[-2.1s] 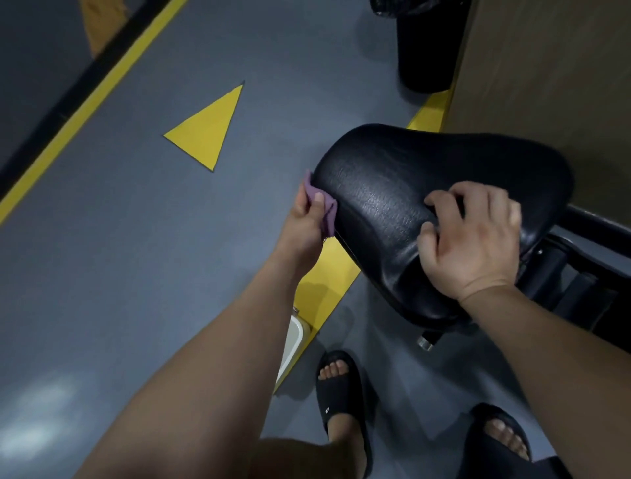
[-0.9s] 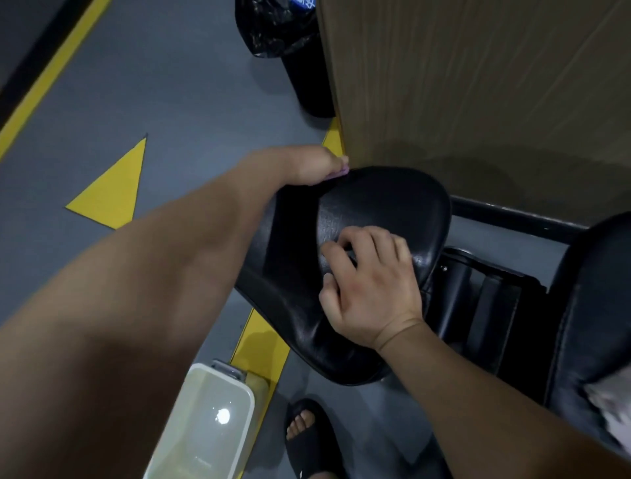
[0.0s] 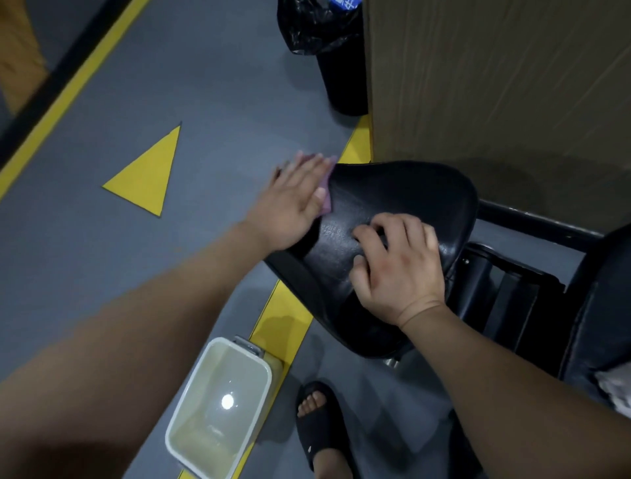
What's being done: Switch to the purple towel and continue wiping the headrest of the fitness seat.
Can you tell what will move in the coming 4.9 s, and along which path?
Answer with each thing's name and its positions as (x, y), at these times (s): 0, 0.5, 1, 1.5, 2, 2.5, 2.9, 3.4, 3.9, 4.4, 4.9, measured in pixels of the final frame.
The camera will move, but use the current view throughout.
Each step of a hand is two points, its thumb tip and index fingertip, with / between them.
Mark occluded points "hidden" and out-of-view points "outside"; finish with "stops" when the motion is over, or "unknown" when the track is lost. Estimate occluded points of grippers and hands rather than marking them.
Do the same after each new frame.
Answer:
purple towel: (325, 188) (291, 192) (320, 248) (354, 254) (424, 255) (439, 231) (419, 269) (398, 201) (360, 172) (421, 172) (459, 220)
left hand: (321, 189)/(325, 162) (283, 192)/(273, 167) (335, 272)/(316, 232) (365, 274)/(345, 231) (438, 300)/(427, 243) (462, 283)/(438, 218) (363, 266)/(350, 242) (382, 257)/(358, 229) (378, 252)/(354, 228) (379, 252)/(357, 229) (381, 257)/(361, 230)
right hand: (362, 256)/(364, 232) (364, 254)/(365, 234) (366, 260)/(367, 240) (459, 252)/(429, 256) (505, 218)/(473, 233) (520, 227)/(493, 244) (447, 248)/(436, 231) (400, 197)/(419, 158) (351, 158)/(348, 179) (415, 149)/(411, 176) (461, 213)/(442, 233)

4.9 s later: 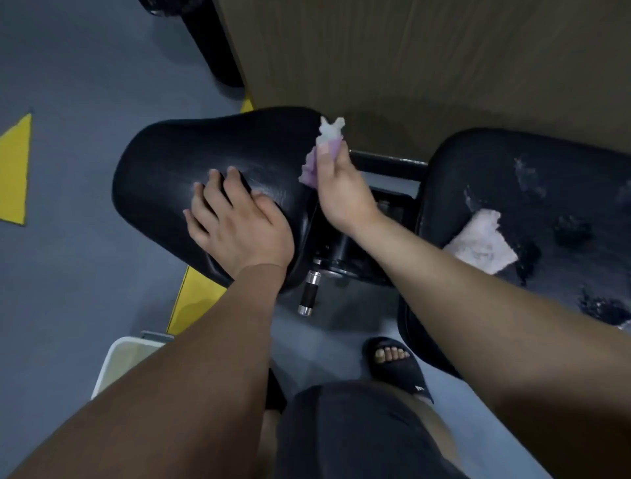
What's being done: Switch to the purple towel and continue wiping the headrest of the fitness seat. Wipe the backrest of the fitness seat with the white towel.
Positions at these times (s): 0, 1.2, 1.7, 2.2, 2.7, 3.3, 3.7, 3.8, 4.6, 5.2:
purple towel: (321, 154) (335, 169) (313, 243) (292, 223) (278, 225) (199, 189) (189, 199) (203, 239) (251, 239) (252, 232)
left hand: (251, 197)/(230, 175) (251, 195)/(230, 174) (250, 194)/(234, 181) (225, 249)/(220, 244) (207, 266)/(219, 246) (204, 282)/(214, 250) (146, 299)/(166, 282) (143, 293)/(157, 280) (203, 269)/(203, 244) (402, 304)/(394, 305)
right hand: (317, 144)/(314, 171) (343, 182)/(335, 180) (323, 248)/(323, 268) (305, 196)/(305, 210) (276, 224)/(279, 212) (198, 189)/(212, 188) (183, 195)/(191, 195) (195, 236)/(190, 232) (252, 227)/(236, 206) outside/(609, 297)

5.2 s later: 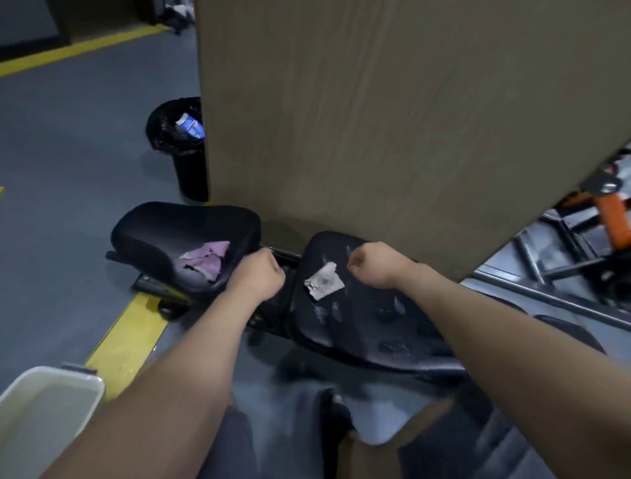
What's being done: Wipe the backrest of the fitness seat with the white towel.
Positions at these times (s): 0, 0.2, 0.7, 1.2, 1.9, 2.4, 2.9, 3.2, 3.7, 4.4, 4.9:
white towel: (323, 281) (323, 281) (328, 280) (350, 286) (329, 307) (322, 313) (318, 298) (331, 312) (329, 295) (308, 270) (325, 257)
left hand: (277, 267)/(274, 270) (293, 275)/(291, 269) (327, 277)/(319, 260) (346, 265)/(350, 275) (323, 305)/(319, 302) (321, 337)/(331, 313) (311, 317)/(327, 288) (325, 340)/(342, 308) (316, 316)/(341, 285) (305, 282)/(309, 254) (323, 272)/(330, 246)
right hand: (356, 265)/(352, 272) (348, 277)/(346, 279) (339, 263)/(338, 264) (373, 276)/(376, 268) (357, 307)/(357, 304) (363, 324)/(356, 310) (365, 329)/(367, 298) (366, 329)/(370, 296) (362, 330)/(368, 294) (361, 330)/(368, 296) (359, 325)/(367, 283)

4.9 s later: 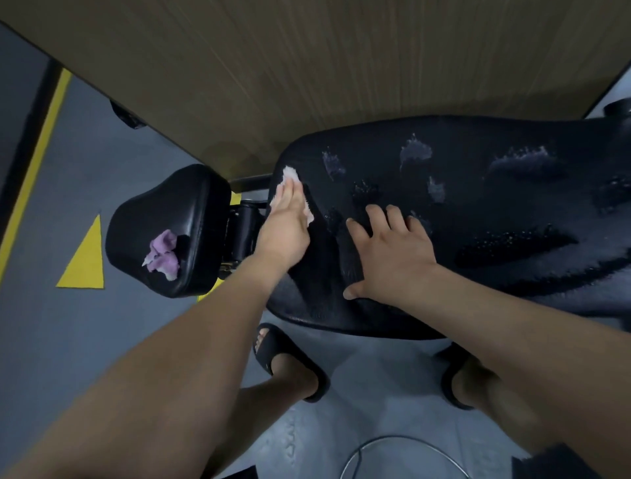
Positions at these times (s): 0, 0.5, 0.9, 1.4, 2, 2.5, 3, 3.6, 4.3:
white towel: (292, 190) (317, 199) (316, 189) (303, 172) (324, 168) (342, 169) (330, 144) (315, 143) (308, 173)
left hand: (292, 215)/(289, 173) (323, 218)/(314, 182) (322, 209)/(316, 174) (314, 190)/(304, 159) (315, 191)/(325, 154) (318, 207)/(346, 161) (305, 181)/(331, 127) (305, 186)/(318, 132) (296, 214)/(307, 157)
right hand: (340, 290)/(351, 211) (346, 285)/(355, 209) (350, 280)/(372, 195) (349, 278)/(370, 193) (349, 273)/(369, 189) (350, 275)/(368, 190) stops

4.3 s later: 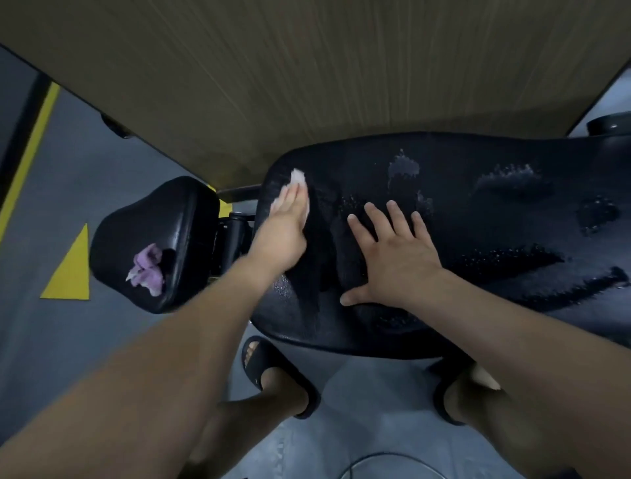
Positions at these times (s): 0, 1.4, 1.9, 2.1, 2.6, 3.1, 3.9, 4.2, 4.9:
white towel: (297, 188) (365, 189) (348, 216) (297, 181) (303, 244) (312, 279) (354, 325) (297, 327) (290, 337)
left hand: (285, 228)/(296, 172) (321, 229)/(367, 187) (309, 261)/(350, 217) (279, 221)/(299, 175) (284, 293)/(304, 239) (312, 339)/(317, 276) (340, 368)/(356, 329) (283, 318)/(287, 325) (272, 341)/(280, 326)
right hand: (337, 296)/(354, 207) (372, 287)/(394, 197) (379, 285)/(393, 197) (378, 288)/(391, 202) (378, 285)/(388, 218) (408, 283)/(390, 228) (404, 293)/(391, 244) (383, 291)/(374, 261) (313, 322)/(305, 299)

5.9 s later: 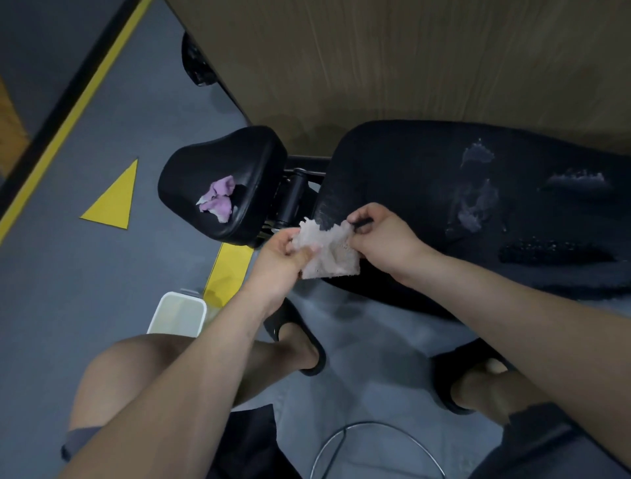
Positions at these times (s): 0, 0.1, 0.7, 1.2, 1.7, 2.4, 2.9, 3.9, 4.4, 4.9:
white towel: (326, 249) (325, 244) (333, 216) (316, 231) (319, 241) (319, 223) (337, 164) (348, 136) (336, 168) (380, 123)
left hand: (315, 240)/(311, 235) (293, 235)/(295, 230) (336, 222)/(311, 201) (314, 227)/(310, 228) (316, 241)/(321, 241) (322, 228)/(324, 236) (342, 165)/(343, 174) (351, 134)/(359, 141) (339, 171)/(343, 172) (378, 119)/(378, 133)
right hand: (355, 237)/(349, 224) (350, 229)/(346, 218) (389, 231)/(390, 218) (380, 232)/(399, 199) stops

